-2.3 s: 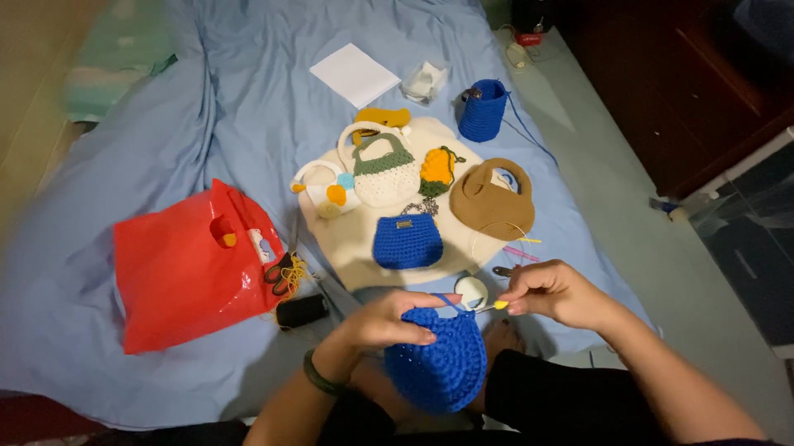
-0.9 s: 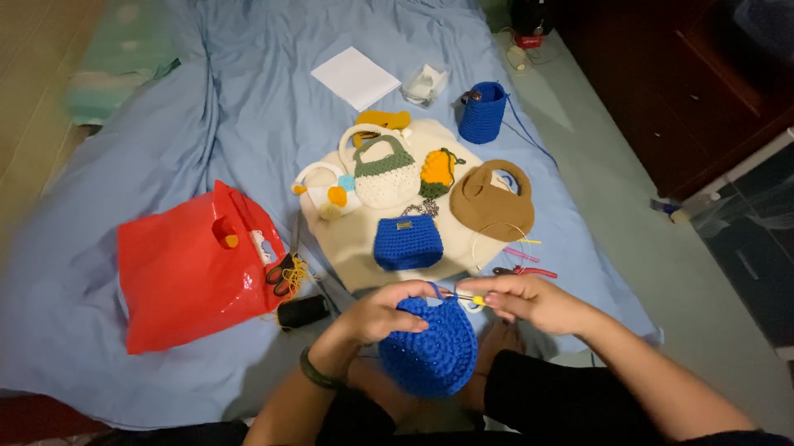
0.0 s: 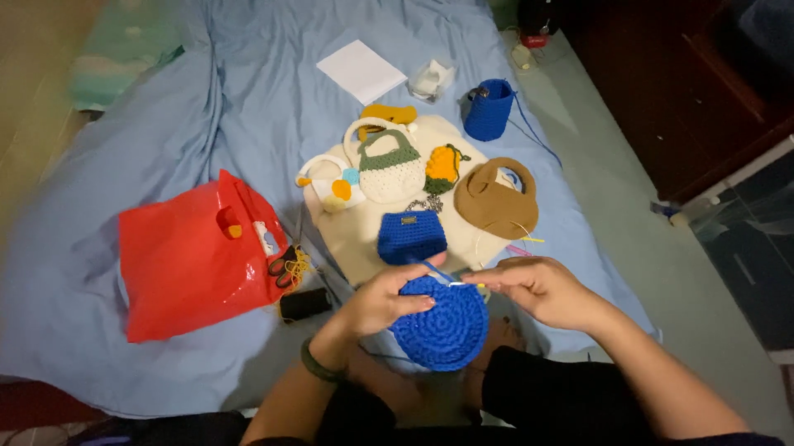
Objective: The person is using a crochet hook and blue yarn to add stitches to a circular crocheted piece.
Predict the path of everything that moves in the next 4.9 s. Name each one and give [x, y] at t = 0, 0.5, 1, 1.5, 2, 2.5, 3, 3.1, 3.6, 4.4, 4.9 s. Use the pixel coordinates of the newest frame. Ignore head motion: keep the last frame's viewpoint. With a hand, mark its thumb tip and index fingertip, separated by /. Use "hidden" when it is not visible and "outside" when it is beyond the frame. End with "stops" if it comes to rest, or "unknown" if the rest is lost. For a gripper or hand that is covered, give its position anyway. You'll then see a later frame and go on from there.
blue circular crocheted piece: [440, 323] [428, 349] [430, 342] [451, 298] [436, 338] [445, 338] [432, 336] [434, 338] [437, 334] [433, 335] [435, 354]
yellow-handled crochet hook: [476, 286] [458, 314] [448, 288] [439, 263] [471, 311] [458, 293] [460, 293] [457, 295] [463, 292] [468, 286] [482, 308]
left hand: [434, 304]/[445, 262] [432, 327]/[446, 303] [436, 324]/[445, 297] [445, 293]/[438, 272] [447, 326]/[454, 305] [458, 328]/[449, 309] [445, 325]/[441, 302] [445, 330]/[442, 306] [443, 319]/[444, 287] [442, 318]/[443, 292] [443, 337]/[450, 314]
right hand: [499, 286]/[466, 276] [505, 307]/[464, 312] [489, 317]/[460, 306] [474, 279]/[459, 274] [508, 317]/[472, 308] [477, 298]/[462, 294] [461, 301]/[437, 288] [462, 295]/[439, 288] [477, 295]/[447, 284] [474, 287]/[468, 289] [492, 310]/[497, 317]

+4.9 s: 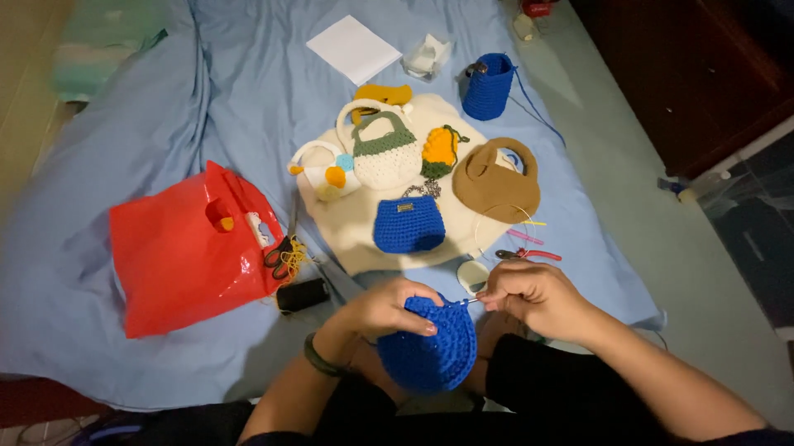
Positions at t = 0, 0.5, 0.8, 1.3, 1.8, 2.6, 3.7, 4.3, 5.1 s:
blue circular crocheted piece: [429, 347] [425, 358] [430, 348] [449, 283] [436, 341] [438, 344] [432, 295] [443, 314] [415, 221]
yellow-handled crochet hook: [476, 300] [488, 311] [478, 302] [462, 272] [485, 286] [470, 293] [472, 258] [486, 272] [471, 204]
left hand: [437, 329]/[445, 306] [444, 345]/[451, 329] [439, 328]/[446, 307] [434, 289]/[445, 253] [440, 320]/[450, 263] [452, 331]/[453, 294] [416, 241]/[408, 270] [419, 245]/[404, 283] [407, 227]/[402, 205]
right hand: [487, 301]/[492, 308] [496, 311]/[497, 316] [492, 312]/[467, 301] [469, 276]/[457, 270] [486, 288]/[483, 287] [480, 292]/[459, 293] [449, 283]/[458, 272] [467, 306]/[463, 294] [448, 221]/[459, 214]

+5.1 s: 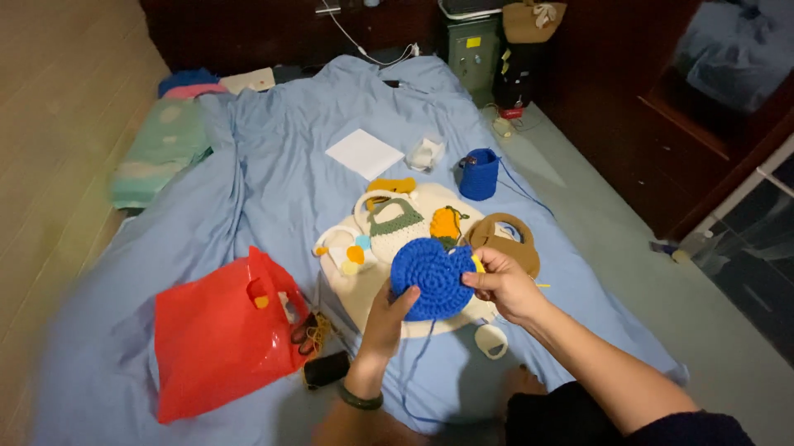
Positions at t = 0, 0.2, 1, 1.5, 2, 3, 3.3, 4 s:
blue circular crocheted piece: [432, 279] [438, 258] [443, 295] [452, 310] [473, 316] [466, 318] stops
yellow-handled crochet hook: [478, 263] [483, 250] [484, 271] [498, 284] [513, 287] stops
left hand: [426, 282]/[419, 266] [423, 282]/[422, 270] [398, 305]/[426, 284] [413, 311]/[431, 298] [438, 325]/[452, 320] [428, 326]/[443, 321] [425, 322]/[443, 310] [422, 315]/[442, 299]
right hand: [460, 278]/[468, 272] [467, 261]/[484, 260] [480, 283]/[485, 285] [486, 296]/[489, 293] [508, 302]/[504, 296] stops

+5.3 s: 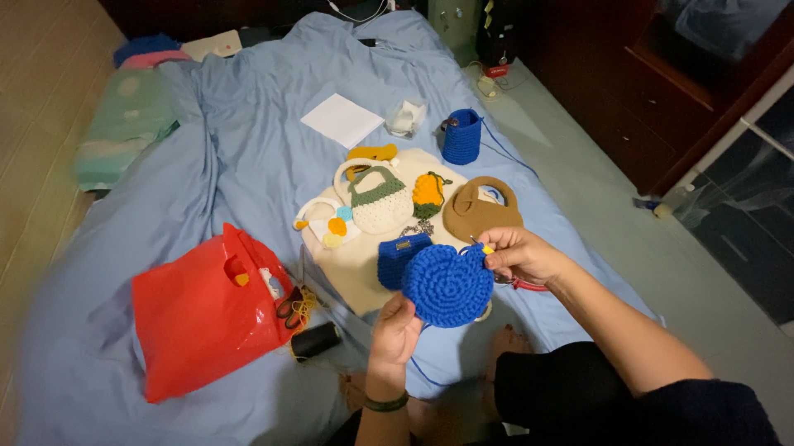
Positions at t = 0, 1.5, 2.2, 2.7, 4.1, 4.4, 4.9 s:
left hand: [408, 302]/[424, 282] [408, 301]/[423, 283] [427, 321]/[440, 293] [422, 313]/[434, 296] [423, 299]/[431, 289] [424, 302]/[433, 284] [405, 288]/[422, 268]

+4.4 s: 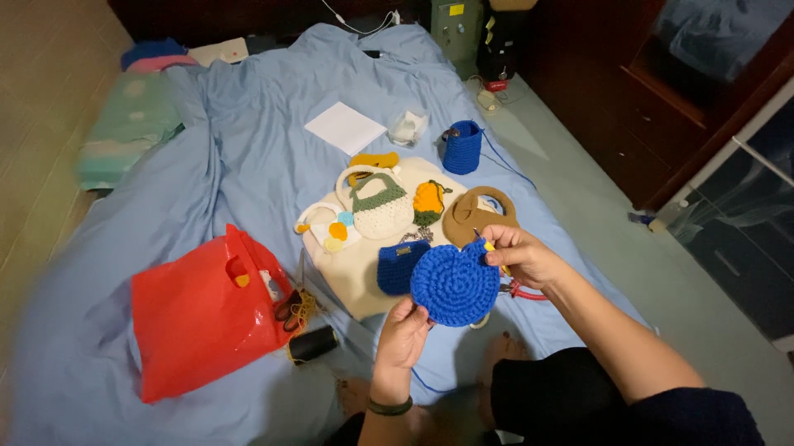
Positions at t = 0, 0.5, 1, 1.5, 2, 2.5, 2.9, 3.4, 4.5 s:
blue circular crocheted piece: [454, 285] [448, 286] [447, 290] [443, 293] [440, 294] [441, 293] [440, 294] [441, 305] [441, 297]
yellow-handled crochet hook: [488, 245] [484, 258] [485, 264] stops
left hand: [424, 307]/[433, 289] [405, 293]/[422, 274] [402, 292]/[425, 273] [400, 299]/[423, 276] [397, 299]/[422, 280] [400, 296]/[422, 277] [399, 296]/[422, 278] [400, 311]/[421, 290] [401, 302]/[424, 281]
right hand: [484, 260]/[486, 254] [481, 275]/[472, 263] [483, 282]/[464, 267] [481, 283]/[460, 263] [478, 285]/[455, 264] [479, 286]/[455, 262] [480, 287]/[455, 265] [481, 292]/[452, 271] [478, 284]/[454, 262]

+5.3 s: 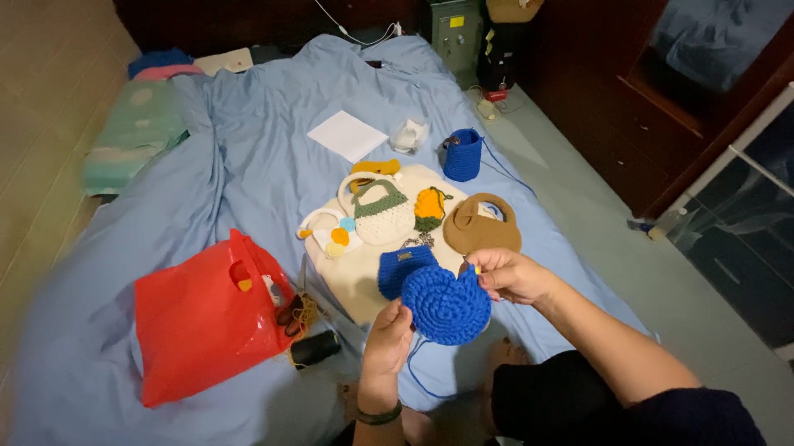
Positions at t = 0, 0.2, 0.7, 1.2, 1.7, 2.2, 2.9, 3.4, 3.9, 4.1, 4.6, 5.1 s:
blue circular crocheted piece: [447, 305] [444, 301] [443, 295] [442, 295] [447, 300] [443, 301] [430, 305] [432, 312] [431, 312] [430, 317] [439, 324] [436, 318]
left hand: [407, 308]/[426, 289] [405, 309]/[412, 313] [408, 313]/[415, 316] [402, 298]/[394, 318] [407, 298]/[403, 315] [423, 266]/[427, 269] [400, 263]/[411, 280] [401, 267]/[412, 286] [406, 267]/[414, 284] [411, 275]/[414, 292] [411, 280]/[416, 300] [410, 276]/[412, 294]
right hand: [478, 285]/[473, 285] [479, 280]/[468, 279] [462, 269]/[465, 270] [457, 271]/[454, 274] [458, 272]/[461, 274] [442, 271]/[446, 273] [430, 259]/[434, 275] [427, 265]/[430, 277] [424, 270]/[429, 280] [425, 276]/[429, 282] [432, 288]/[434, 285] [435, 276]/[437, 280]

